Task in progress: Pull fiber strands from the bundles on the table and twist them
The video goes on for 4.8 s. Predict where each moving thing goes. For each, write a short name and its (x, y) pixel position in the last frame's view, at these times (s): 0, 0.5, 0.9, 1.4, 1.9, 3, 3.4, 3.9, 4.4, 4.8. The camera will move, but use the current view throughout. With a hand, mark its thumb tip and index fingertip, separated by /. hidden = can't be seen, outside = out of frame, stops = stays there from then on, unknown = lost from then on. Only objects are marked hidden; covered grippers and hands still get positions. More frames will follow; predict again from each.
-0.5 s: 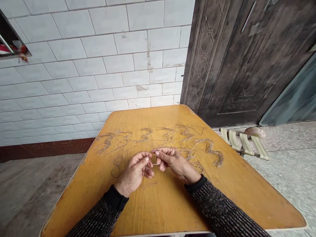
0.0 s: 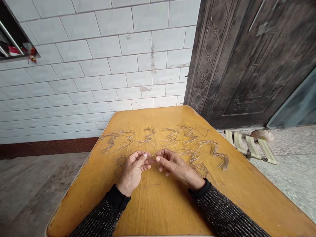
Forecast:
left hand: (148, 155)/(146, 155) (146, 154)/(146, 155) (147, 154)/(145, 154) (149, 155)/(146, 156) (154, 160)/(150, 158) (152, 159)/(149, 159) (151, 159)/(150, 157) (149, 158)/(146, 155) (152, 159)/(150, 151) (155, 163)/(150, 148)
right hand: (156, 157)/(156, 158) (156, 157)/(156, 162) (158, 151)/(158, 156) (157, 152)/(156, 161) (156, 156)/(158, 162) (153, 161)/(156, 165) (155, 162)/(157, 164) (156, 159)/(158, 162) (158, 163)/(158, 168) (157, 162)/(155, 165)

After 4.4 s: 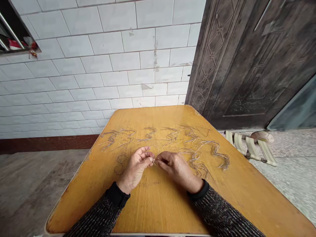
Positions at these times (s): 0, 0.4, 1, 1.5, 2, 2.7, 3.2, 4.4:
left hand: (153, 157)/(151, 149) (156, 161)/(151, 146) (153, 158)/(150, 153) (155, 160)/(150, 157) (153, 157)/(150, 156) (154, 162)/(150, 160) (156, 163)/(155, 158) (155, 160)/(153, 159)
right hand: (159, 161)/(158, 166) (158, 160)/(156, 163) (158, 159)/(152, 159) (160, 158)/(155, 160) (160, 158)/(156, 159) (160, 158)/(157, 160) (159, 158)/(159, 154) (157, 158)/(157, 156)

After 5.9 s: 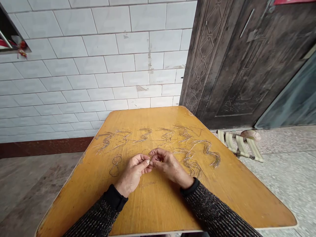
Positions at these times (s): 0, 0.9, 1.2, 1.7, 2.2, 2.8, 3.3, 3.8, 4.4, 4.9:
thin fiber strand: (151, 159) (152, 157) (144, 157) (145, 163) (148, 164) (139, 165) (146, 160) (142, 159) (140, 160) (139, 160)
left hand: (151, 160)/(148, 161) (148, 159)/(149, 159) (139, 152)/(141, 152) (119, 145)/(118, 143) (111, 143)/(111, 140) (126, 138)/(125, 136) (135, 146)/(136, 145) (126, 146)/(126, 142) (116, 143)/(116, 138) (112, 141)/(111, 138)
right hand: (149, 161)/(149, 157) (154, 157)/(155, 152) (150, 162)/(149, 159) (151, 168)/(147, 164) (151, 168)/(148, 165) (143, 171)/(138, 178) (146, 160)/(146, 167) (146, 159)/(143, 164) (146, 163)/(139, 164) (146, 165)/(138, 163)

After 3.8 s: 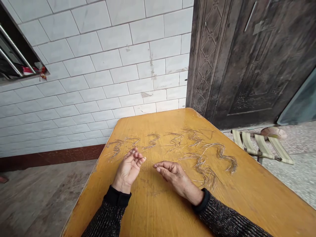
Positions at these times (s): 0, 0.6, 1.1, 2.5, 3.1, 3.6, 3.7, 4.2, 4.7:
thin fiber strand: (153, 166) (150, 168) (149, 168) (159, 175) (161, 173) (163, 174) (163, 174) (165, 180) (166, 180)
left hand: (136, 154)/(135, 150) (126, 151)/(126, 146) (122, 149)/(121, 147) (145, 155)/(144, 152) (150, 162)/(154, 158) (152, 167)/(157, 164) (151, 166)/(156, 164) (152, 163)/(155, 164) (151, 163)/(156, 159)
right hand: (156, 167)/(153, 171) (157, 171)/(149, 171) (156, 172)/(149, 170) (155, 168)/(152, 173) (159, 168)/(157, 173) (158, 166)/(157, 173) (156, 166)/(159, 174) (156, 169)/(159, 176) (157, 165)/(158, 173)

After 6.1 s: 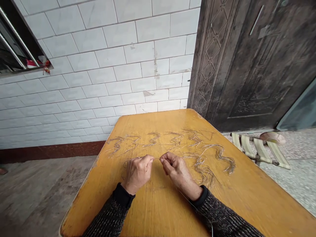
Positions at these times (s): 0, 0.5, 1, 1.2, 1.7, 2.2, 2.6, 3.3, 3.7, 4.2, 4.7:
thin fiber strand: (170, 179) (175, 168) (173, 181) (171, 177) (172, 170) (177, 173) (174, 173) (171, 173) (170, 171) (171, 174) (169, 176)
left hand: (151, 162)/(154, 162) (151, 156)/(153, 159) (176, 177)/(172, 185) (174, 177)/(171, 182) (174, 178)/(177, 183) (183, 193)/(185, 201) (179, 213)/(180, 203) (162, 204)/(166, 205) (159, 202)/(162, 196) (166, 209)/(169, 223) (169, 174)/(173, 179)
right hand: (161, 159)/(161, 165) (168, 151)/(168, 156) (165, 151)/(165, 155) (167, 150)/(167, 155) (169, 149)/(170, 154) (176, 144)/(179, 150) (173, 147)/(176, 152) (174, 147)/(177, 152) (176, 146)/(178, 151) (173, 147)/(175, 152) (169, 149)/(170, 154)

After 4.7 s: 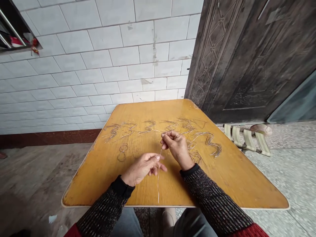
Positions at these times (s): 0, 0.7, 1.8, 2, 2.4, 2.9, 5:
thin fiber strand: (160, 157) (167, 160) (156, 170) (156, 170) (159, 168) (160, 165) (148, 152)
left hand: (160, 155)/(164, 160) (169, 177)/(172, 187) (157, 183)/(162, 189) (157, 183)/(165, 193) (138, 141)/(142, 137) (142, 143)/(142, 144) unknown
right hand: (162, 134)/(162, 138) (164, 136)/(167, 139) (151, 146)/(152, 144) (149, 151)/(150, 149) (148, 152)/(147, 149) (148, 151)/(147, 150) (148, 152)/(150, 157)

